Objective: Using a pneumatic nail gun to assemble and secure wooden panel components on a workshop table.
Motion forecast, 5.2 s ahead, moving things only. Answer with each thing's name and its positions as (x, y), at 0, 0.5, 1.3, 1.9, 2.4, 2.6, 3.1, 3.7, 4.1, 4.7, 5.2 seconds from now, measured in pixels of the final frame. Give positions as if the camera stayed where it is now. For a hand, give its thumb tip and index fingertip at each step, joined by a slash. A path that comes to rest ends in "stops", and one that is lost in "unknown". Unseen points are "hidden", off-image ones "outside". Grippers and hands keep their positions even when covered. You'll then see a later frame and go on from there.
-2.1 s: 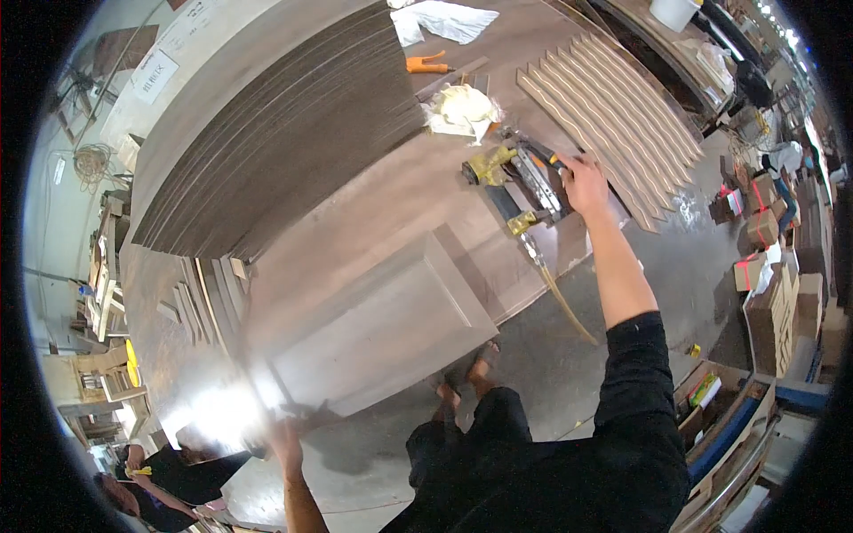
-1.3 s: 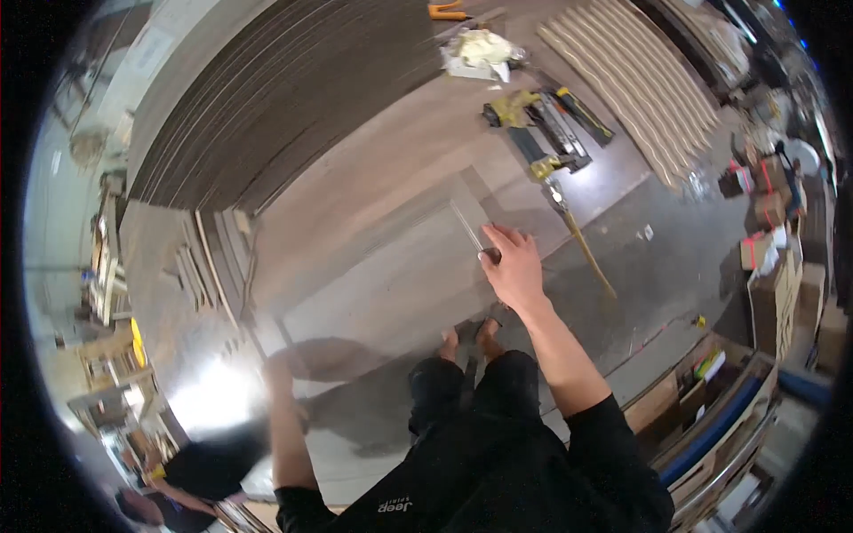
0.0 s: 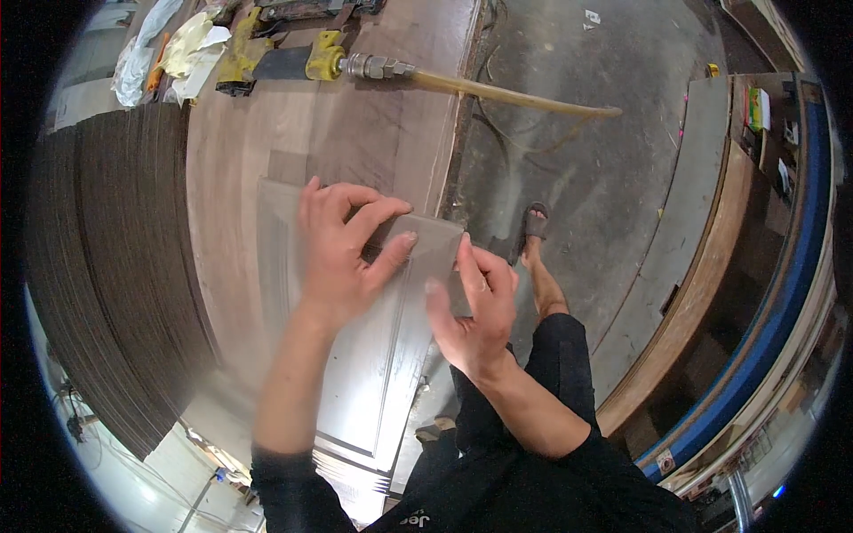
yellow pneumatic nail gun: (291, 43) (291, 43) (291, 43) (291, 43) (291, 43) (291, 43) (291, 26) (572, 274) (527, 283) (520, 274) (542, 275)
grey framed wooden door panel: (353, 326) (344, 334) (363, 345) (363, 343) (364, 349) (357, 353) (333, 329) (363, 354) (373, 354) stops
left hand: (403, 237)/(398, 208) (434, 268)/(411, 206) (417, 242)/(411, 218) (416, 226)/(413, 209) (426, 226)/(422, 210) (426, 237)/(415, 206) (455, 254)/(424, 209) (437, 244)/(417, 205) (417, 244)/(407, 208) (420, 247)/(407, 208) (429, 244)/(413, 207)
right hand: (431, 284)/(464, 234) (484, 233)/(505, 185) (417, 297)/(459, 241) (425, 281)/(456, 236) (430, 284)/(458, 238) (468, 259)/(490, 209) (274, 83)/(257, 57) (584, 321)/(563, 210) (590, 315)/(510, 245) (544, 322)/(504, 234) (561, 323)/(533, 231)

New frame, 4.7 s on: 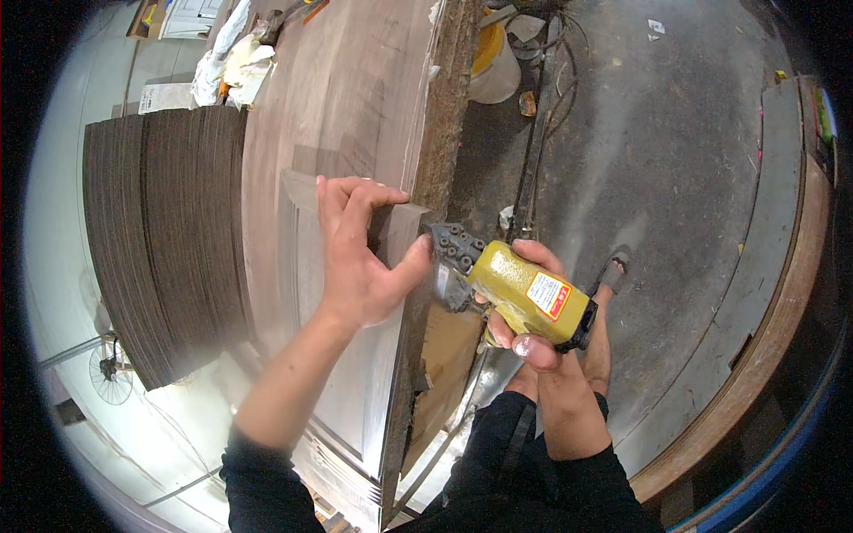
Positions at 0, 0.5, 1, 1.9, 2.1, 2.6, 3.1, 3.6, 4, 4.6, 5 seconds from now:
yellow pneumatic nail gun: (513, 284) (539, 288) (349, 59) (281, 70) (281, 70) (322, 36) outside (565, 195) (536, 210) (577, 124) (364, 25)
grey framed wooden door panel: (349, 340) (349, 343) (333, 313) (380, 310) (374, 332) (322, 328) (319, 328) (328, 322) (331, 323) (325, 340) (342, 329)
left hand: (413, 243)/(397, 200) (422, 240)/(402, 199) (336, 340)/(294, 318) (309, 346)/(297, 344) (288, 342)/(280, 339) (453, 242)/(385, 206) (441, 241)/(392, 212) (428, 257)/(386, 226) (434, 262)/(390, 227) (436, 249)/(391, 222) (424, 381)/(357, 392)
right hand: (533, 347)/(515, 241) (555, 352)/(551, 240) (385, 95)/(298, 46) (516, 172)/(506, 122) (501, 247)/(497, 192) (332, 93)/(296, 76) (342, 23)/outside (614, 227)/(540, 172) (571, 257)/(510, 191) (613, 174)/(537, 106) (372, 78)/(315, 56)

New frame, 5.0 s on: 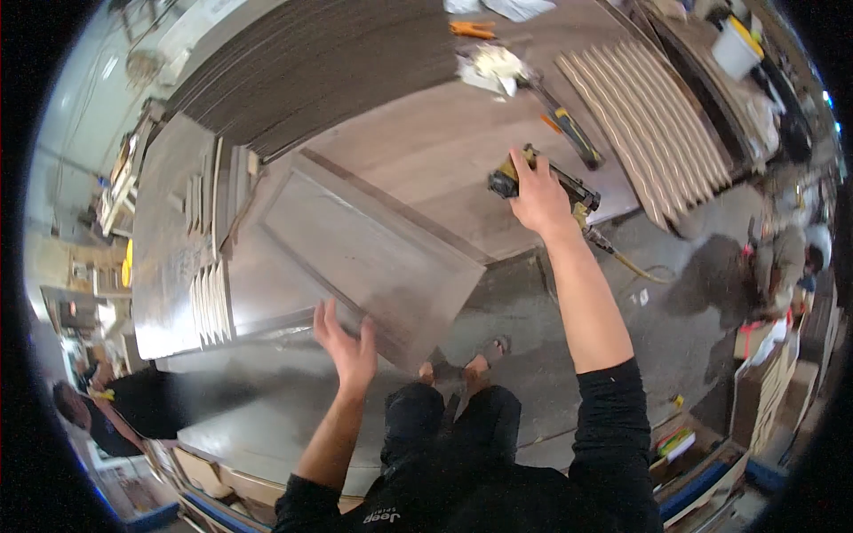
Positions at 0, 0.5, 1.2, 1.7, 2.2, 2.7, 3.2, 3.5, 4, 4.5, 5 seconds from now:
yellow pneumatic nail gun: (546, 184) (525, 166) (525, 166) (525, 166) (525, 166) (525, 166) (525, 166) (525, 166) (525, 166) (514, 183) (466, 355)
grey framed wooden door panel: (363, 256) (358, 274) (338, 304) (340, 249) (339, 268) (363, 279) (385, 277) (389, 278) (377, 271) (381, 269) (378, 296)
left hand: (372, 321)/(334, 292) (370, 364)/(347, 343) (274, 387)/(264, 368) (265, 283)/(254, 273) (251, 318)/(239, 310) (430, 271)/(451, 251) (446, 268)/(460, 256) (444, 269)/(457, 257) (445, 302)/(466, 270) (448, 302)/(463, 274) (446, 288)/(465, 267)
right hand: (517, 200)/(519, 155) (454, 294)/(458, 285) (384, 327)/(384, 323) (460, 222)/(474, 203) (440, 250)/(451, 227) (431, 309)/(461, 308) (418, 294)/(460, 298) (416, 294)/(460, 298) (542, 230)/(557, 208) (494, 203)/(519, 146) (459, 382)/(480, 335)

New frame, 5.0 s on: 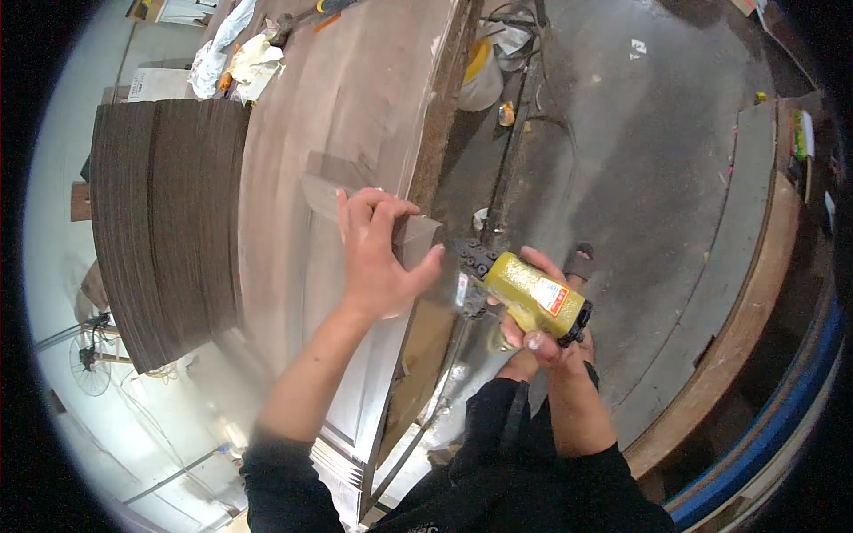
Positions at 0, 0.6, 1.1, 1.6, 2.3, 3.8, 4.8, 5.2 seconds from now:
yellow pneumatic nail gun: (524, 290) (498, 285) (500, 288) (553, 282) (363, 52) (363, 65) (319, 89) (549, 169)
grey framed wooden door panel: (357, 340) (353, 337) (352, 335) (346, 330) (394, 309) (329, 307) (329, 334) (338, 331)
left hand: (427, 249)/(410, 210) (420, 253)/(402, 213) (416, 253)/(404, 214) (437, 248)/(415, 207) (345, 417)/(334, 418) (367, 216)/(362, 201) (427, 242)/(379, 218) (425, 253)/(383, 223)
right hand: (542, 335)/(521, 249) (501, 336)/(489, 253) (510, 336)/(491, 255) (541, 333)/(557, 239) (355, 117)/(310, 86) (413, 240)/(397, 189) (346, 90)/(308, 23) (572, 139)/(537, 117)

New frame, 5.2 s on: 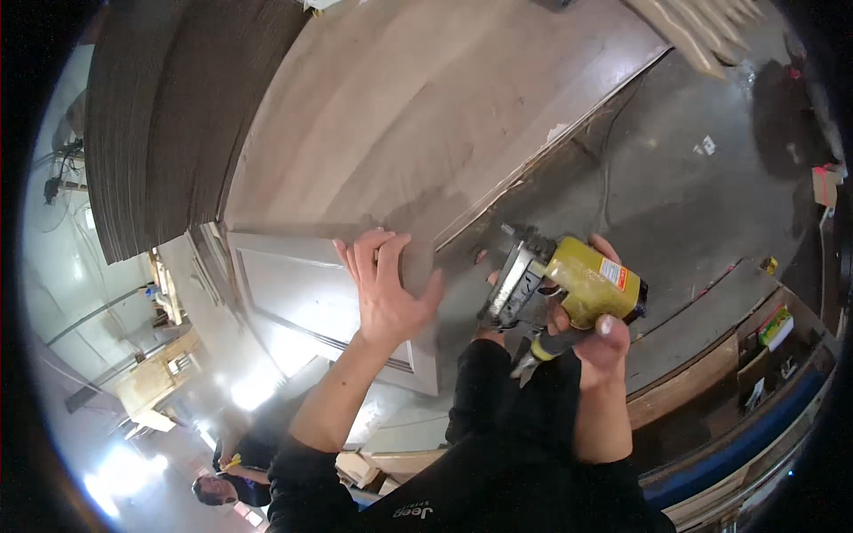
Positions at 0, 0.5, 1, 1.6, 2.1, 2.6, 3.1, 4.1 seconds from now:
yellow pneumatic nail gun: (562, 286) (502, 291) (501, 290) (624, 323) (672, 315) (554, 120) (453, 45) (453, 45)
grey framed wooden door panel: (327, 304) (329, 306) (330, 304) (316, 305) (316, 305) (299, 309) (360, 253) (276, 259)
left hand: (428, 274)/(406, 236) (421, 278)/(400, 239) (421, 277)/(400, 241) (519, 365)/(491, 295) (483, 479)/(451, 462) (425, 362)/(384, 341) (287, 313)/(274, 307) (210, 341)/(240, 320)
right hand: (592, 314)/(586, 233) (519, 321)/(489, 258) (519, 320)/(494, 249) (712, 362)/(686, 243) (777, 306)/(771, 250) (539, 194)/(504, 49) (456, 143)/(444, 84) (333, 71)/(360, 67)

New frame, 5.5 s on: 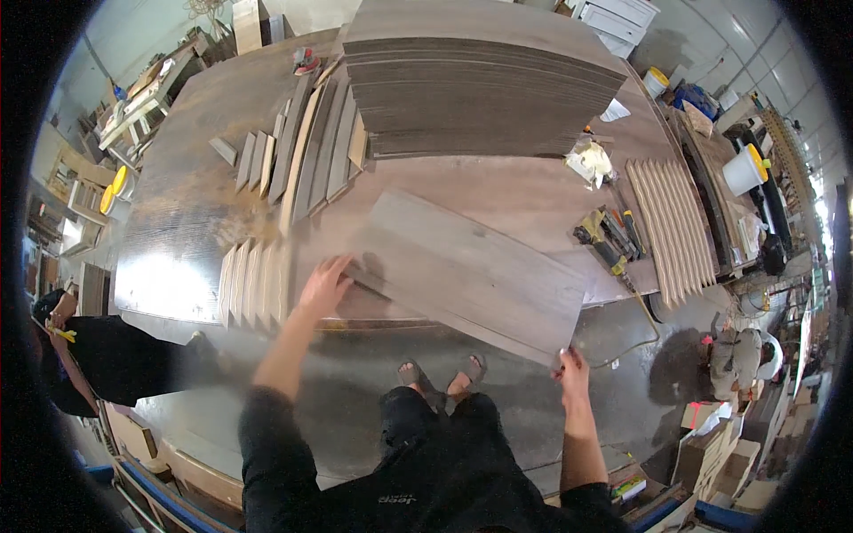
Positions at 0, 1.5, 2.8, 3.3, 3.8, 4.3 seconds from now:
grey framed wooden door panel: (467, 273) (427, 292) (444, 259) (441, 265) stops
left hand: (349, 278)/(350, 251) (319, 323)/(317, 310) (334, 312)/(330, 286) (336, 320)/(326, 294) (327, 231)/(324, 219) (326, 235)/(328, 226)
right hand: (560, 352)/(562, 344) (496, 329)/(497, 330) (553, 301)/(555, 282) (557, 308)/(560, 288) (553, 224)/(556, 213) (556, 229)/(548, 221)

